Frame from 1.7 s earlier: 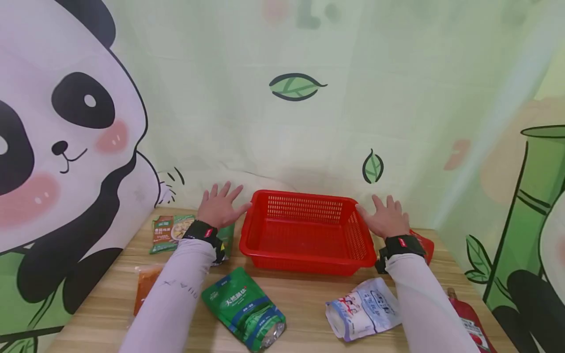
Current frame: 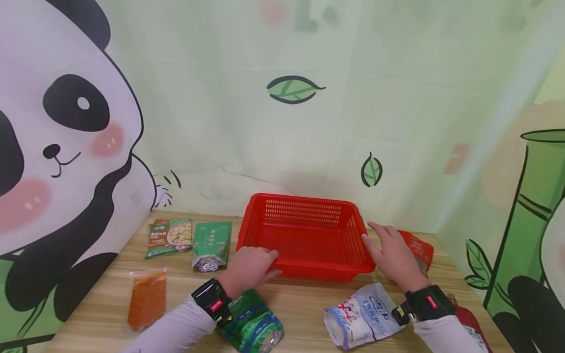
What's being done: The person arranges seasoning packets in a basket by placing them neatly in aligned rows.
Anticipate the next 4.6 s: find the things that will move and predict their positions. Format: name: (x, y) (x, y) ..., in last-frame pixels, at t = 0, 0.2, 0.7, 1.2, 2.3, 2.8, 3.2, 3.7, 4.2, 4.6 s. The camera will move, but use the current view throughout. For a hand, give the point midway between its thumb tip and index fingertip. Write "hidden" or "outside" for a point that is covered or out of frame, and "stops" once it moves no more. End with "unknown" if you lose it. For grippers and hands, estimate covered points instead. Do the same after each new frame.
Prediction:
red dried chili pouch: (418, 254) (418, 254) (418, 254) (403, 256) (405, 251) (406, 251) (406, 252) (403, 248) (393, 243) (383, 238)
right hand: (357, 228) (361, 228) (384, 243) (395, 251) (391, 257) (392, 258) (395, 259) (393, 257) (383, 251) (378, 248)

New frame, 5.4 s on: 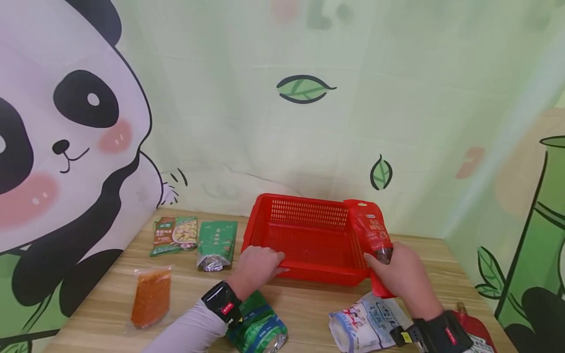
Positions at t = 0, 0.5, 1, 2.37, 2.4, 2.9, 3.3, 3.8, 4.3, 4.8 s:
red dried chili pouch: (375, 245) (354, 248) (343, 250) (320, 254) (320, 254) (314, 255) (312, 253) (311, 254) (308, 256) (306, 262)
left hand: (279, 261) (279, 261) (286, 260) (312, 244) (312, 243) (311, 243) stops
right hand: (364, 253) (346, 253) (336, 255) (316, 258) (316, 258) (313, 261) (311, 262) (308, 264) (305, 267) (315, 255)

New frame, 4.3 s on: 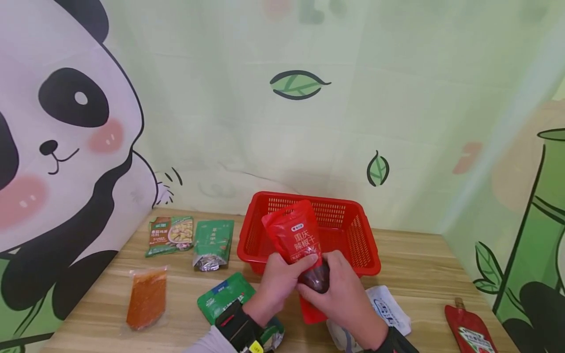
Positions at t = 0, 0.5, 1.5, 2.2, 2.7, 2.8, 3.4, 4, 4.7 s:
red dried chili pouch: (305, 255) (303, 261) (315, 284) (315, 283) (315, 282) (316, 282) (325, 277) (336, 271) (339, 264)
left hand: (303, 242) (303, 242) (317, 271) (317, 271) (316, 271) (316, 271) (303, 259) (286, 253) (279, 260)
right hand: (301, 266) (311, 253) (315, 245) (310, 246) (312, 245) (312, 245) (325, 237) (337, 232) (338, 226)

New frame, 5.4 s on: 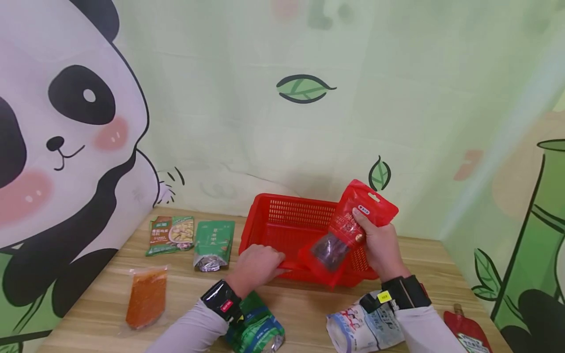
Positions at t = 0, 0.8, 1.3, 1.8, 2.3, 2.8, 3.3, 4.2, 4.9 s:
red dried chili pouch: (344, 233) (352, 220) (354, 222) (352, 224) (350, 224) stops
right hand: (349, 205) (356, 198) (351, 202) (348, 205) (345, 205) (347, 208) (344, 216) stops

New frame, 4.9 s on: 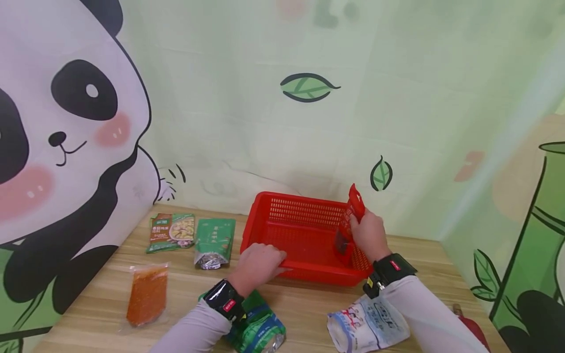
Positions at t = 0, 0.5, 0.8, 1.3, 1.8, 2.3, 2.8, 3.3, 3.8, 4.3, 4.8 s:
right hand: (343, 213) (343, 214) (347, 213) (354, 219) (351, 233) (345, 251) (331, 284) (333, 314) stops

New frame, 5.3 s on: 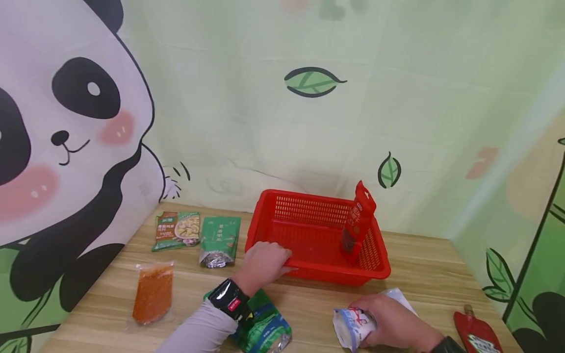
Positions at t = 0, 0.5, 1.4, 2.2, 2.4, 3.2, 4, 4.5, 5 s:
white and blue seasoning pouch: (373, 320) (373, 317) (372, 315) (377, 300) (375, 296) (369, 285) (360, 289) (357, 287) (352, 278)
left hand: (285, 260) (285, 260) (285, 260) (288, 261) (291, 262) (320, 274) (331, 284) (327, 281) (323, 267)
right hand: (342, 316) (344, 316) (343, 312) (346, 298) (345, 292) (336, 283) (328, 292) (323, 291) (319, 278)

